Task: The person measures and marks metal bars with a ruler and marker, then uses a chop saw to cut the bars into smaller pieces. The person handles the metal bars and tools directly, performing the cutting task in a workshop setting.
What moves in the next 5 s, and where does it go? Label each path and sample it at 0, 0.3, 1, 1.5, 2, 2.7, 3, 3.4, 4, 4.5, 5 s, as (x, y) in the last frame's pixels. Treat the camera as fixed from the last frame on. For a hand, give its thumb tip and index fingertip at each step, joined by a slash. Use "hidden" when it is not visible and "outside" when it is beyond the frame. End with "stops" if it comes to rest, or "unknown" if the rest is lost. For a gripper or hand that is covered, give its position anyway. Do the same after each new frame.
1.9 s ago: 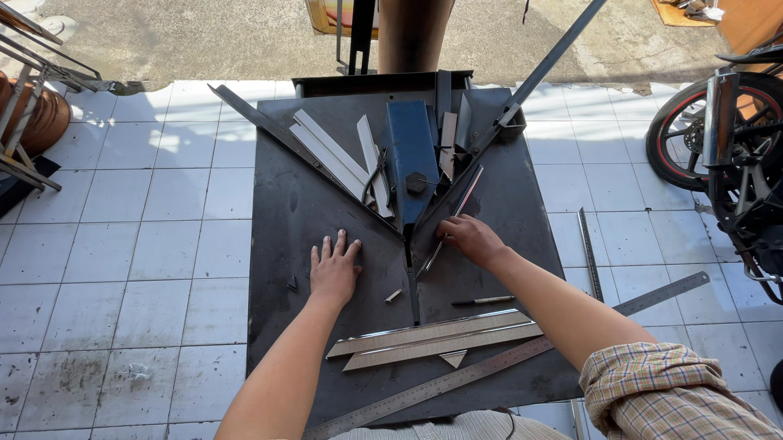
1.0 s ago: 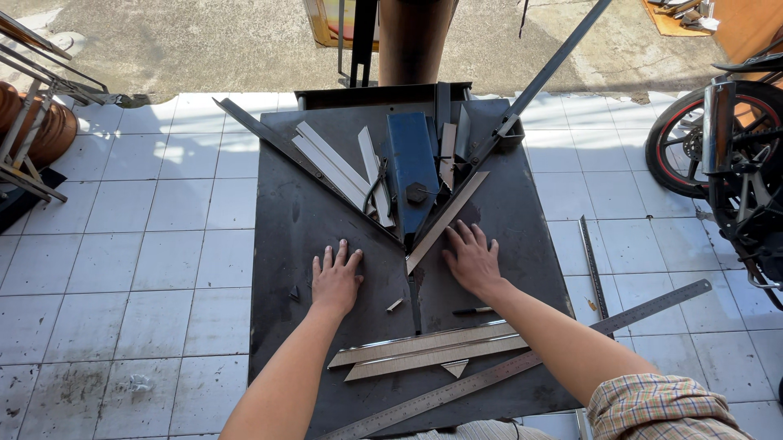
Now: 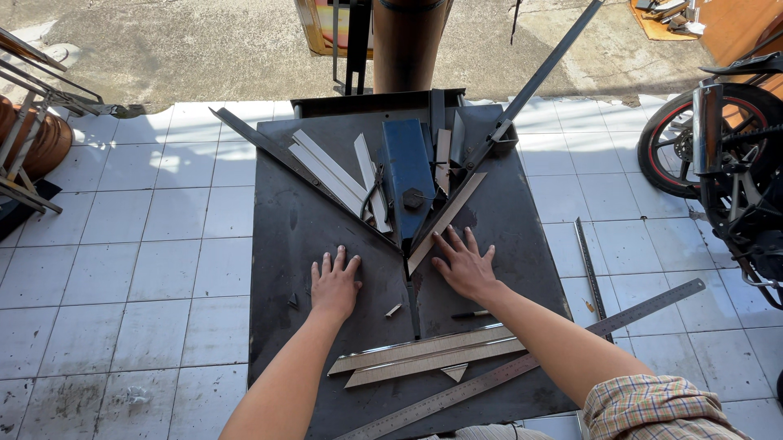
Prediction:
mitered beige frame strip: (447, 221) (446, 221) (443, 212) (441, 195) (445, 221) (445, 222) (446, 221) (438, 178) (445, 217) stops
left hand: (359, 284)/(357, 259) (358, 284)/(357, 259) (357, 273)/(356, 249) (356, 256)/(354, 232) (359, 283)/(357, 258) (359, 282)/(357, 257) (359, 282)/(358, 257) (355, 237)/(353, 215) (358, 278)/(358, 254) stops
right hand: (433, 257)/(434, 234) (433, 258)/(434, 234) (443, 251)/(431, 226) (441, 234)/(429, 209) (446, 263)/(433, 233) (444, 263)/(434, 233) (446, 263)/(433, 233) (438, 218)/(426, 192) (445, 261)/(433, 230) (445, 266)/(435, 232) (446, 268)/(435, 233)

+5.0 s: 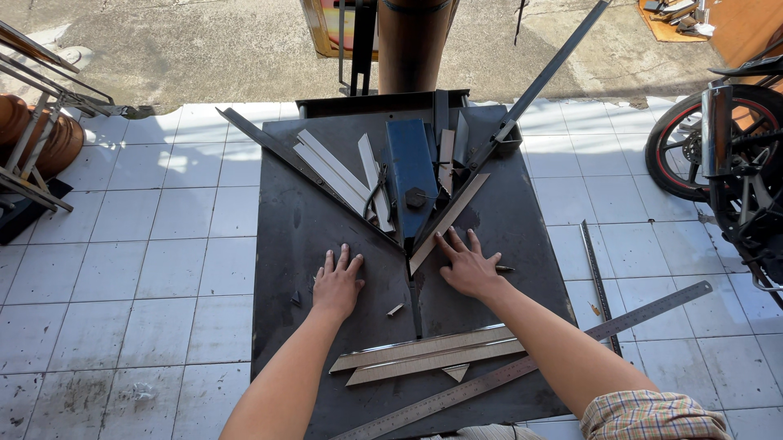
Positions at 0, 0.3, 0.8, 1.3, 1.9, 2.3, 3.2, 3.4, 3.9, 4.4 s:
mitered beige frame strip: (448, 222) (447, 213) (441, 185) (451, 220) (464, 208) (462, 214) (455, 216) (453, 217) (447, 224) (449, 224)
left hand: (362, 284)/(361, 258) (361, 274)/(359, 250) (357, 242)/(356, 220) (359, 283)/(362, 257) (496, 213)/(484, 196) (485, 209)/(481, 208) (480, 207)/(481, 209) (477, 210)/(480, 212) stops
right hand: (448, 270)/(437, 235) (447, 259)/(435, 227) (440, 228)/(428, 198) (451, 267)/(438, 234) (456, 239)/(455, 243) (485, 224)/(478, 226) (496, 130)/(501, 135) (494, 133)/(503, 130) (501, 122)/(508, 124) (500, 112)/(499, 111)

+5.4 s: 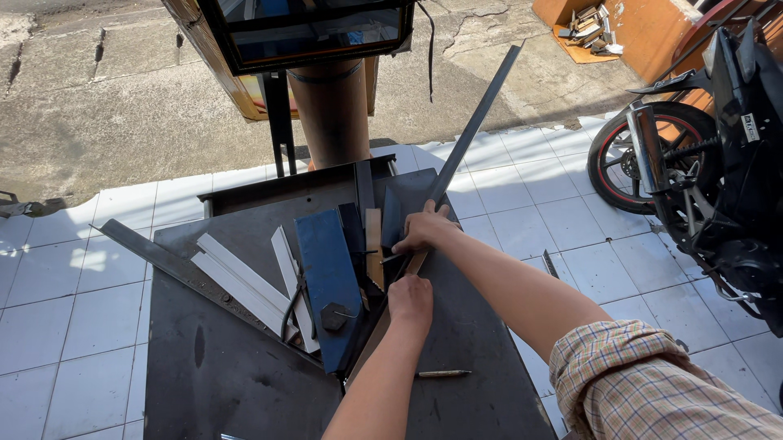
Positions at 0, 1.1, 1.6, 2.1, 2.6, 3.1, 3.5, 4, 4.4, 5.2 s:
mitered beige frame strip: (387, 315) (388, 314) (388, 316) (382, 330) (381, 336) (392, 344) (391, 344) (398, 345) (388, 349) (388, 323)
small triangular offcut: outside outside outside outside outside outside outside outside (224, 438) (188, 430)
left hand: (410, 301)/(413, 299) (412, 299)/(417, 299) (413, 296)/(417, 297) (410, 350)/(416, 319) outside outside outside outside outside/(255, 433) outside/(278, 415)
right hand: (392, 249)/(408, 237) (407, 223)/(422, 221) (412, 217)/(422, 220) (415, 324)/(411, 314) (364, 403)/(362, 368) (362, 378)/(381, 345) (369, 386)/(380, 359) (368, 376)/(382, 357) (356, 384)/(371, 357) (373, 353)/(381, 322)

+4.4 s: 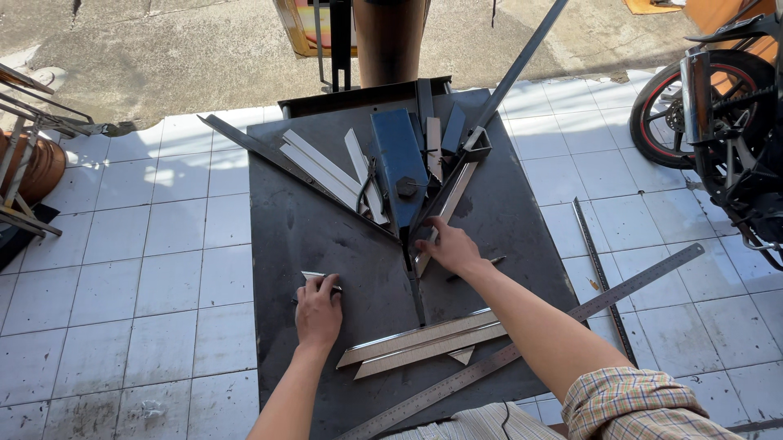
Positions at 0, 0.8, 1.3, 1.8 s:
mitered beige frame strip: (445, 218) (443, 207) (441, 205) (432, 172)
small narrow offcut: (318, 293) (283, 283) stops
small triangular offcut: (312, 277) (288, 266) stops
left hand: (334, 293)/(336, 276) (359, 289)/(353, 266) (358, 285)/(353, 265) (352, 246)/(349, 229)
right hand: (420, 240)/(429, 226) (429, 228)/(435, 208) (430, 237)/(429, 218) (433, 207)/(420, 185)

